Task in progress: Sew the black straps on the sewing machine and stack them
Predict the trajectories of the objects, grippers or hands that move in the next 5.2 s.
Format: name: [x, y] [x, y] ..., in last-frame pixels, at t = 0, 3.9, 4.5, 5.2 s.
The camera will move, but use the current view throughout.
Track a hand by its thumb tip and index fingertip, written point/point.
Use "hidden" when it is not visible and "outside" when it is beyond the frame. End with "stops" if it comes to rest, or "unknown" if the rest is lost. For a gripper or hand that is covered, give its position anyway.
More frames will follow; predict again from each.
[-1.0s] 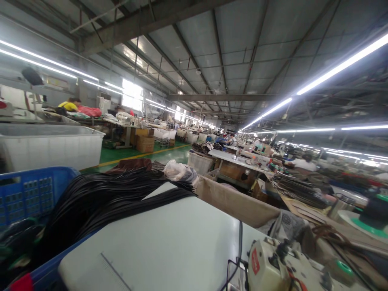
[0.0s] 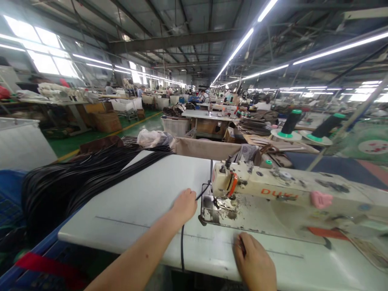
black strap: [189, 210] [194, 217] [193, 217] [181, 222]
small thread snips: [242, 246] hidden [217, 217] [216, 210]
left hand: [196, 203]/[196, 202] [199, 208]/[194, 213] [199, 218]/[198, 216] [186, 221]/[187, 214]
right hand: [238, 238]/[238, 241] [333, 216]/[331, 212] [217, 220]/[220, 223] [220, 215]/[218, 210]

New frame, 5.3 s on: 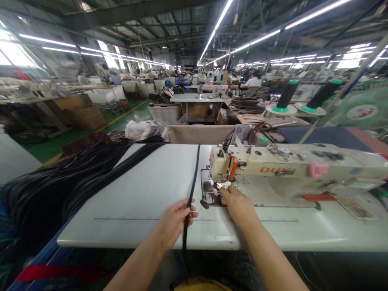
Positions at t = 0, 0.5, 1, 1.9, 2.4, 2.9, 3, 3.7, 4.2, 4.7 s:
black strap: [189, 208] [193, 207] [199, 207] [196, 211] [195, 212] [196, 213] [195, 213] [196, 213] [195, 212] [218, 209]
small thread snips: [219, 192] [216, 210] [208, 212] [209, 211] [207, 214] [208, 214] [207, 214] [206, 216] hidden hidden
left hand: [193, 208]/[194, 201] [200, 209]/[198, 202] [206, 212]/[203, 205] [201, 219]/[200, 211] [201, 220]/[203, 206] [202, 221]/[205, 205] [202, 221]/[205, 206] [202, 221]/[205, 205] [197, 208]/[198, 209] [220, 225]/[225, 218]
right hand: [224, 195]/[220, 191] [223, 212]/[219, 216] [210, 214]/[210, 217] [203, 212]/[202, 211] [206, 214]/[207, 217] [207, 215]/[208, 218] [207, 216]/[208, 218] [205, 215]/[208, 224] [213, 213]/[218, 225] [229, 223]/[213, 210]

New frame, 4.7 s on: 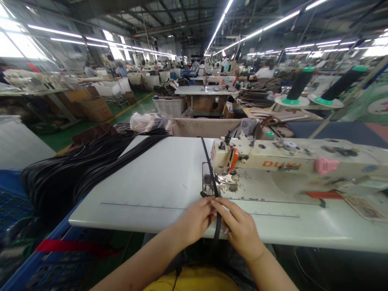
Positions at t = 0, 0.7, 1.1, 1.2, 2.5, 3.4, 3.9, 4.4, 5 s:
black strap: [218, 200] [217, 196] [217, 194] [218, 194] [218, 190] [212, 148] [212, 147] [218, 184] [212, 149]
left hand: [219, 216]/[224, 209] [213, 202]/[210, 180] [212, 195]/[205, 174] [212, 196]/[207, 175] [213, 194]/[213, 178] [216, 194]/[217, 189] [216, 195]/[217, 189] [212, 196]/[220, 189] [209, 192]/[218, 184]
right hand: [227, 215]/[212, 201] [227, 209]/[215, 200] [224, 206]/[216, 198] [224, 206]/[216, 197] [226, 207]/[217, 192] unknown

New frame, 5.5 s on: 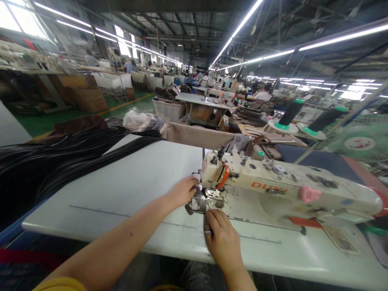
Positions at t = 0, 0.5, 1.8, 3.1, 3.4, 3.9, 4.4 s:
black strap: [203, 158] hidden [163, 201] [160, 210] [162, 209] [165, 211] [163, 208]
small thread snips: [209, 230] [211, 232] [185, 222] [179, 211] [173, 219] [174, 216] [184, 215]
right hand: [212, 225]/[205, 212] [214, 225]/[206, 216] [178, 222]/[178, 216] [174, 211]/[176, 219] [170, 219]/[173, 228] [172, 217]/[174, 226] [180, 216]/[182, 222]

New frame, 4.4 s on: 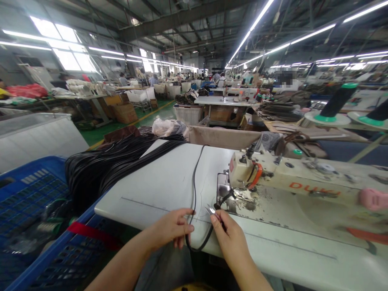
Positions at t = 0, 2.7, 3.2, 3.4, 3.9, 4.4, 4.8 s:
black strap: [194, 206] [224, 160] stops
black strap: hidden hidden hidden hidden [239, 231] [236, 217] [236, 216]
small thread snips: [214, 213] hidden hidden hidden [253, 251] [245, 234] [244, 233]
left hand: [195, 220]/[194, 208] [236, 231]/[241, 234] unknown

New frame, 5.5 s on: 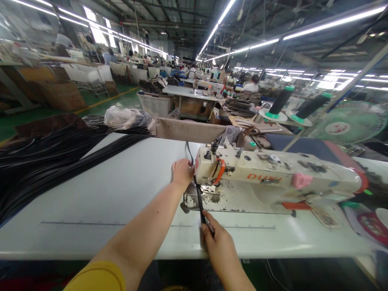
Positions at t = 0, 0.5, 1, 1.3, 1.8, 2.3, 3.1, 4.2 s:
black strap: [190, 155] [193, 155] [193, 155] [193, 155] [191, 152] [184, 154] [148, 171] [136, 183]
black strap: [202, 213] [202, 213] [202, 213] [202, 212] [202, 212] [200, 212] [202, 212] [198, 198]
small thread snips: [209, 226] [209, 225] [211, 226] [210, 225] hidden hidden [177, 218] [201, 224]
left hand: [191, 167]/[191, 165] [195, 177]/[194, 175] [194, 174]/[194, 174] [194, 173]/[195, 174] [191, 172]/[193, 173] [187, 163]/[185, 164] [155, 196]/[152, 197] [133, 219]/[132, 217]
right hand: [205, 224]/[202, 211] [205, 223]/[202, 210] [205, 222]/[203, 210] [205, 221]/[203, 210] [204, 229]/[202, 209] [203, 237]/[202, 211] [178, 212]/[172, 220] [203, 223]/[200, 208]

